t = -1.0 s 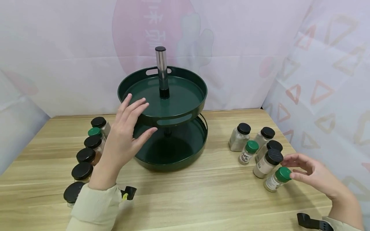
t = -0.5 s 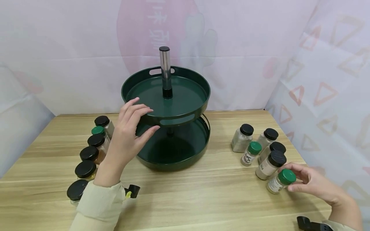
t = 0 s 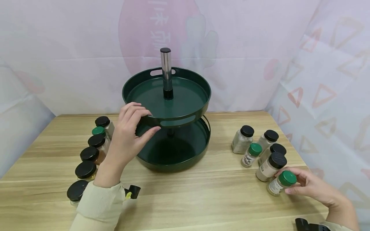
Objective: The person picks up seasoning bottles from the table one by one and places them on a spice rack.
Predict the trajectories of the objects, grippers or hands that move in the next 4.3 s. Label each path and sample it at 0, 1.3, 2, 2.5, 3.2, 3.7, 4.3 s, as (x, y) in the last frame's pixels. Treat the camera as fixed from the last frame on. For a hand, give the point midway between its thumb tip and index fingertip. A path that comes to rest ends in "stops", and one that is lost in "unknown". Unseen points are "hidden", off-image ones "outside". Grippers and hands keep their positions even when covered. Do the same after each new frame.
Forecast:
green-capped spice bottle with picture label: (282, 183) (287, 171) (297, 159) (301, 151) (286, 133) (260, 118) (233, 95)
right hand: (276, 181) (283, 170) (291, 158) (293, 148) (279, 131) (252, 118) (224, 93)

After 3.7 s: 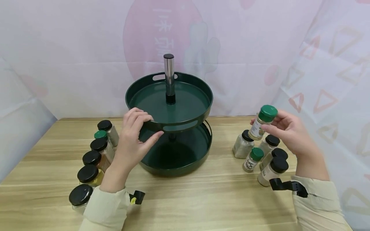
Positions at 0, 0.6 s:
green-capped spice bottle with picture label: (262, 123) (235, 99)
right hand: (254, 122) (226, 97)

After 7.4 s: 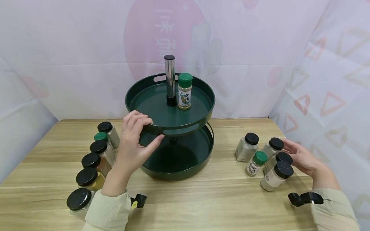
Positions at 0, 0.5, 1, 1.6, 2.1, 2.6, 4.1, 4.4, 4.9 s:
black-capped square jar of white powder: (272, 149) hidden hidden (272, 144) (278, 138) (281, 133) (263, 105) (258, 99) (243, 91)

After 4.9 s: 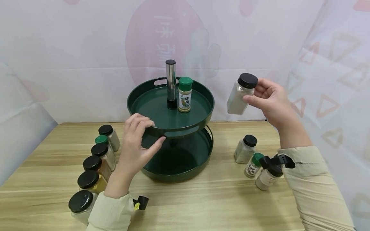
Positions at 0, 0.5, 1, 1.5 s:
black-capped square jar of white powder: (242, 94) (227, 83) (213, 84) (206, 92)
right hand: (239, 90) (224, 79) (209, 81) (203, 89)

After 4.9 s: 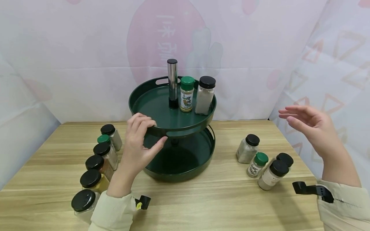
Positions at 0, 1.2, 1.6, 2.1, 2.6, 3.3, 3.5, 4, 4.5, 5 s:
black-capped square jar of beige powder: (281, 161) (281, 161) (281, 161) (280, 161) (279, 161) (280, 161) (280, 160) (283, 156) (289, 154) (293, 150)
right hand: (280, 116) (278, 159) (273, 161) (270, 162) (270, 161) (271, 159) (272, 157) (274, 153) (280, 148) (286, 144)

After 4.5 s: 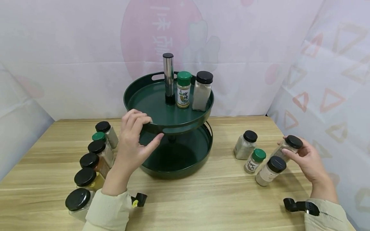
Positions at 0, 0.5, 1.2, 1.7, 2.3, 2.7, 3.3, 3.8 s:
black-capped square jar of beige powder: (287, 150) (291, 146) (298, 139) (296, 133) (272, 125) (255, 117) (238, 101) (213, 93)
right hand: (277, 144) (283, 140) (290, 132) (289, 126) (264, 118) (246, 110) (229, 94) (206, 86)

